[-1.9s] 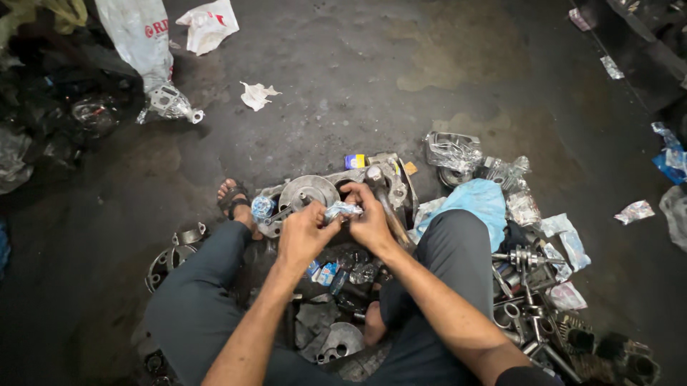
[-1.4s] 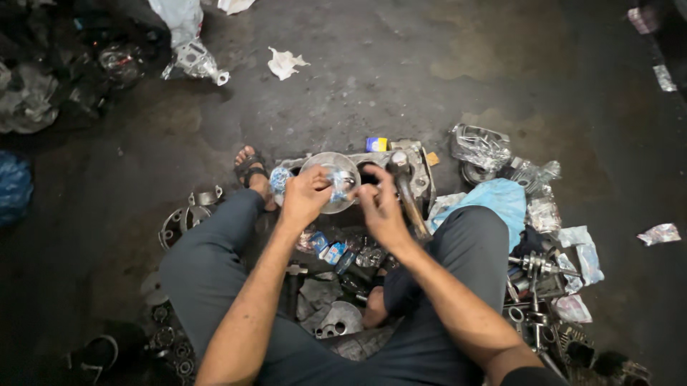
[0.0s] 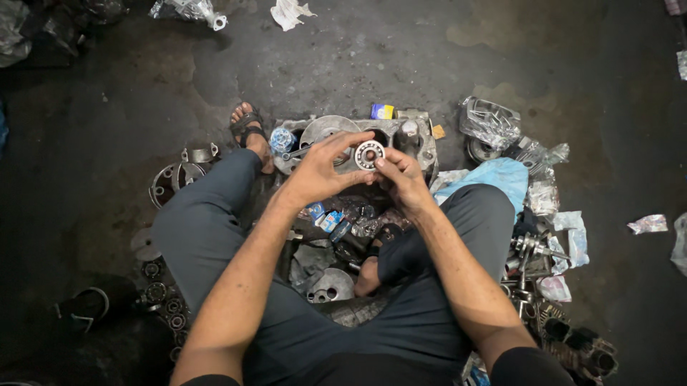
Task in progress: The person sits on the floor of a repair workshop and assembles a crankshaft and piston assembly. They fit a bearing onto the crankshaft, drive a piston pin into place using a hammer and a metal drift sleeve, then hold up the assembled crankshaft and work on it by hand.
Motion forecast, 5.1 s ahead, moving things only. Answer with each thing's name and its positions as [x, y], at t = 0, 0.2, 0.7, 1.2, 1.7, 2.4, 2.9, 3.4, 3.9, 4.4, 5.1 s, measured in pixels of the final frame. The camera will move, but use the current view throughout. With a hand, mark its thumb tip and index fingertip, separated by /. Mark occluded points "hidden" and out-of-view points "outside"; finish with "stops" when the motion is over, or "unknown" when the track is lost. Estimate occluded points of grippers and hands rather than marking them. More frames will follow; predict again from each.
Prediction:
steel ball bearing: [369, 155] [369, 152] [332, 137] [338, 144] [329, 146] [329, 146] hidden hidden hidden hidden hidden
wooden-handled club hammer: [409, 143] [409, 143] [409, 143] [409, 143] [409, 143] [409, 143] [409, 143] [408, 150] [549, 113] [485, 23] [580, 52]
metal drift sleeve: hidden hidden hidden hidden hidden hidden [364, 128] [331, 116] [330, 129] stops
left hand: [369, 181]/[368, 134] [344, 157]/[341, 122] [305, 124]/[303, 113] [341, 144]/[337, 126] [276, 177]/[242, 179] [247, 170]/[222, 165] [389, 132]/[383, 125] [342, 124]/[334, 106] [336, 140]/[330, 121] stops
right hand: [379, 160]/[370, 157] [373, 159]/[366, 154] [328, 154]/[341, 115] [358, 150]/[361, 129] [542, 243]/[546, 239] [537, 297]/[517, 296] [441, 184]/[442, 166] [399, 166]/[409, 167] [481, 126]/[486, 127] outside [488, 82]/[477, 68]

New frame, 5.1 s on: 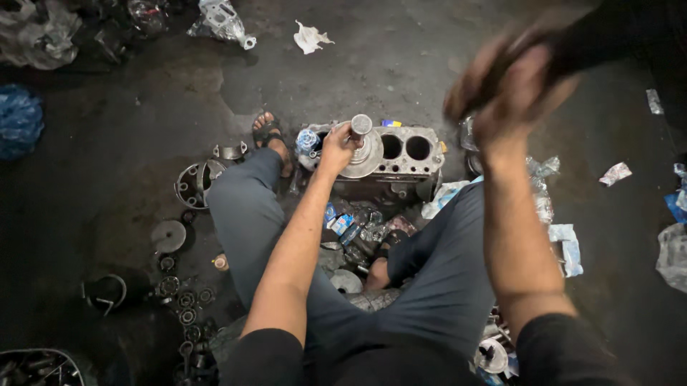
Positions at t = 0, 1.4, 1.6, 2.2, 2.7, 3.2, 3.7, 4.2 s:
wooden-handled club hammer: [574, 51] [381, 129] [393, 147] [431, 50] [398, 158] [463, 51] [403, 150] [448, 54]
right hand: [512, 69]/[501, 64] [378, 148]/[387, 147] [385, 168]/[387, 172] [414, 88]/[427, 87] [394, 173]/[394, 183] [441, 73]/[444, 71] [398, 168]/[401, 173] [425, 82]/[427, 82]

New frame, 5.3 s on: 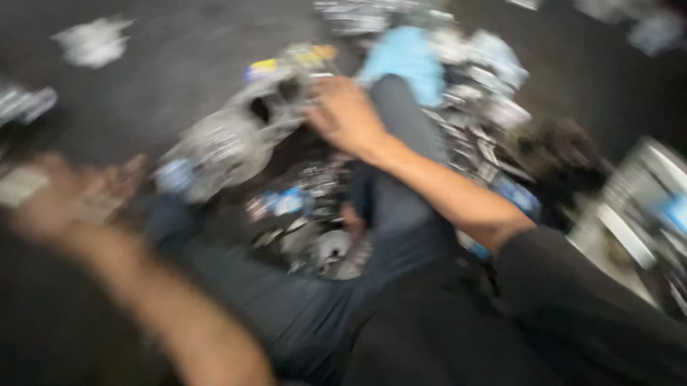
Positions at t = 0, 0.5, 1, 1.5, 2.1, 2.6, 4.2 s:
wooden-handled club hammer: [304, 88] [301, 103] [301, 103] [301, 103] [301, 103] [286, 87] [206, 123]
metal drift sleeve: [43, 193] [61, 197] [80, 201] [98, 204] [103, 172] [144, 137] [211, 132]
right hand: [311, 115]/[316, 96] [612, 186]/[621, 187] [591, 153]/[595, 154] [216, 141]/[212, 133] [220, 151]/[210, 132] [291, 121]/[280, 99] [222, 143]/[234, 128]

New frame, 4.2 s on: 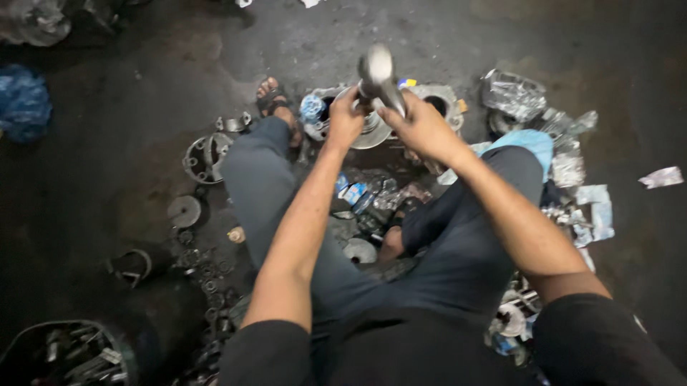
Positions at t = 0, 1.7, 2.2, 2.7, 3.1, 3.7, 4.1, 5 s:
wooden-handled club hammer: [384, 88] hidden [395, 116] [394, 105] [393, 94] outside [399, 91] [441, 105]
metal drift sleeve: [364, 100] [369, 95] [366, 94] [367, 97] [364, 105] [368, 97] [366, 101] [393, 77]
left hand: [364, 106]/[364, 85] [372, 111]/[364, 90] [366, 111]/[359, 89] [371, 112]/[361, 92] [365, 112]/[360, 92] [370, 113]/[362, 94] [368, 111]/[362, 96] [378, 89]/[376, 72]

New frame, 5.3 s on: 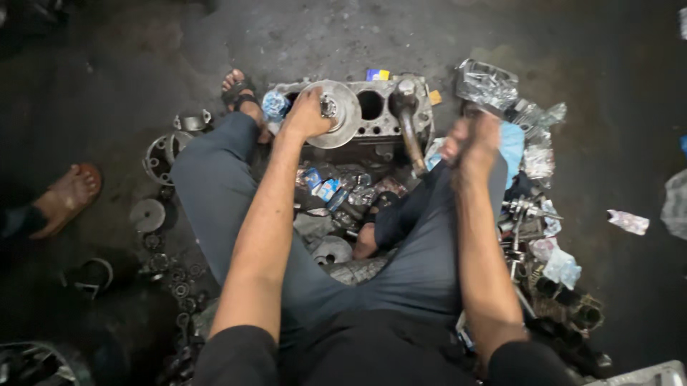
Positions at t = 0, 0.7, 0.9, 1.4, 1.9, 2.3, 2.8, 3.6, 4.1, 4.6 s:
steel ball bearing: [327, 108] [315, 112] [331, 129] hidden hidden hidden hidden hidden hidden hidden
steel ball bearing: [275, 104] [275, 104] [275, 104] [275, 104] [275, 104] [275, 104] [278, 100] [326, 100] [332, 119] [339, 141]
blue and clear plastic wrapper: [275, 104] [275, 104] [275, 104] [275, 104] [275, 104] [275, 104] [278, 100] [326, 100] [332, 119] [339, 141]
crankshaft with connecting rod: [331, 114] [325, 118] [340, 140] [341, 136] [325, 111] stops
left hand: [334, 116]/[317, 85] [309, 75]/[308, 86] [325, 94]/[332, 108] [339, 114]/[326, 127] [289, 113]/[265, 96] [268, 106]/[264, 94] [287, 101]/[272, 97] [316, 87]/[318, 94] [321, 93]/[324, 90] [336, 148]/[341, 131]
right hand: [489, 118]/[472, 119] [532, 190]/[535, 183] [387, 148]/[372, 158] [343, 146]/[333, 156] [352, 147]/[346, 147] [342, 168]/[340, 168] [339, 175]/[339, 170] [440, 72]/[447, 55] [315, 58]/[318, 60] [348, 161]/[346, 111]

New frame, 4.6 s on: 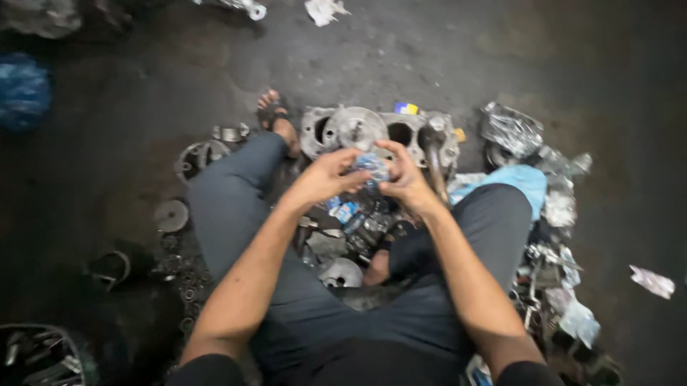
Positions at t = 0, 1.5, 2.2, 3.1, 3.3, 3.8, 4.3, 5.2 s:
steel ball bearing: [369, 167] [379, 155] [396, 156] [389, 155] [384, 156] [350, 126] [356, 131] [356, 129]
blue and clear plastic wrapper: [369, 167] [374, 159] [336, 135] hidden hidden hidden hidden hidden
left hand: [366, 173]/[372, 158] [368, 155]/[376, 145] [335, 139]/[342, 140] [382, 174]/[385, 134] [381, 174]/[384, 136] [357, 141]/[349, 114] [361, 144]/[355, 117] [354, 149]/[360, 118]
right hand: [376, 187]/[378, 140] [384, 166]/[390, 154] [392, 158]/[388, 151] [407, 156]/[385, 151] [403, 155]/[383, 150] [399, 152]/[389, 151] [385, 168]/[384, 161] [378, 173]/[379, 168]

